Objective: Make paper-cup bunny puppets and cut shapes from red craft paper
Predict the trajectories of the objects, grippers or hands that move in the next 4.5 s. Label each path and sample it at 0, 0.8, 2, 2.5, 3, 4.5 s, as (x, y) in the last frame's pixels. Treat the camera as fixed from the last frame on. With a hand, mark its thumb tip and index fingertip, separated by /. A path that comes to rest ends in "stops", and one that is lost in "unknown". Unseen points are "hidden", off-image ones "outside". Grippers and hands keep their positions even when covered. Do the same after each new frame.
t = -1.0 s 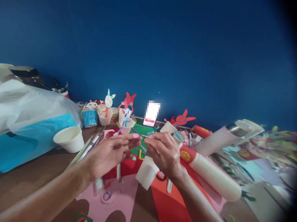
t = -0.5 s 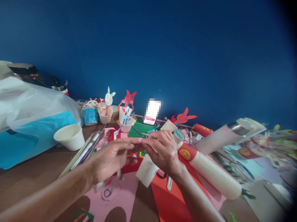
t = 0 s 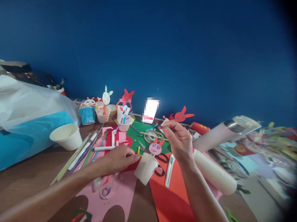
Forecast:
paper-cup puppet with pink bunny face: (148, 166) (152, 166) (142, 156) (140, 158) (140, 159) (134, 159)
left hand: (141, 156)/(133, 168) (146, 174)/(145, 163) (146, 164)/(142, 145) (144, 165)/(143, 145) (145, 166)/(144, 146) (136, 141)/(141, 137)
right hand: (165, 128)/(162, 129) (160, 129)/(158, 129) (144, 139)/(141, 140) (143, 141)/(140, 143) (142, 142)/(141, 144) (140, 140)/(135, 140)

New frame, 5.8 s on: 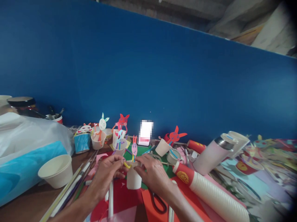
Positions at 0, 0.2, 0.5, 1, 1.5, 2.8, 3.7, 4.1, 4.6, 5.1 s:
paper-cup puppet with pink bunny face: (134, 174) (136, 173) (137, 175) (138, 184) (139, 185) (141, 172) (141, 176) (141, 176) (141, 175) (136, 178)
left hand: (127, 159)/(126, 162) (127, 161)/(125, 164) (127, 162)/(126, 164) (131, 166)/(130, 169) (132, 168)/(132, 170) (128, 160)/(128, 163) stops
right hand: (138, 167)/(135, 162) (138, 165)/(136, 166) (139, 165)/(136, 166) (134, 167)/(134, 170) (135, 168)/(133, 173) (145, 166)/(143, 168) (143, 168)/(141, 169) (143, 169)/(141, 170) (145, 167)/(137, 160) (134, 168)/(133, 170)

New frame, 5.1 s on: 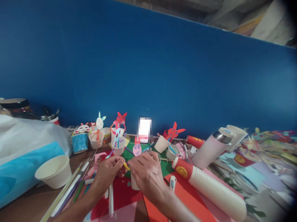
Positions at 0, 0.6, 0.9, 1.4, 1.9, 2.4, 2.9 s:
paper-cup puppet with pink bunny face: (135, 176) (135, 162) (134, 162) (139, 162) (137, 162) (143, 159) (141, 160)
small pink paper cutout: hidden hidden hidden (125, 163) (126, 161) (130, 156) (127, 158)
left hand: (126, 159)/(126, 164) (126, 160)/(125, 165) (126, 160)/(125, 165) (125, 158)/(126, 163) (125, 162)/(125, 161) (139, 180)/(138, 169) (145, 188)/(141, 178)
right hand: (132, 166)/(131, 168) (129, 169)/(124, 166) (128, 170)/(124, 167) (130, 169)/(126, 167) (131, 167)/(130, 170) (134, 163)/(132, 164) (132, 165)/(129, 165)

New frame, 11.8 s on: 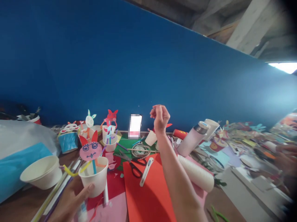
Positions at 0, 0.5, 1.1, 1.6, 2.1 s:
paper-cup puppet with pink bunny face: (94, 173) (97, 172) (113, 159) (115, 164) (121, 166)
left hand: (95, 179)/(95, 170) (97, 175)/(101, 163) (115, 162)/(116, 151) (110, 166)/(112, 157) unknown
right hand: (160, 106)/(155, 109) (147, 184)/(143, 184) (133, 188)/(133, 185) (132, 165)/(129, 165) (127, 182)/(123, 159)

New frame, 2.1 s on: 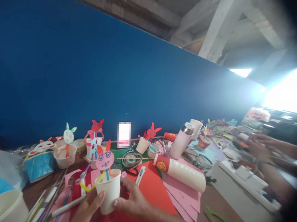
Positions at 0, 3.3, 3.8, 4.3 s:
paper-cup puppet with pink bunny face: (108, 186) hidden hidden (92, 187)
paper-cup puppet with red bunny face: (144, 142) (38, 179) (44, 176) (42, 173)
right hand: (116, 207)/(111, 177) (56, 177)/(54, 178) (64, 184)/(61, 179) (114, 189)/(109, 192)

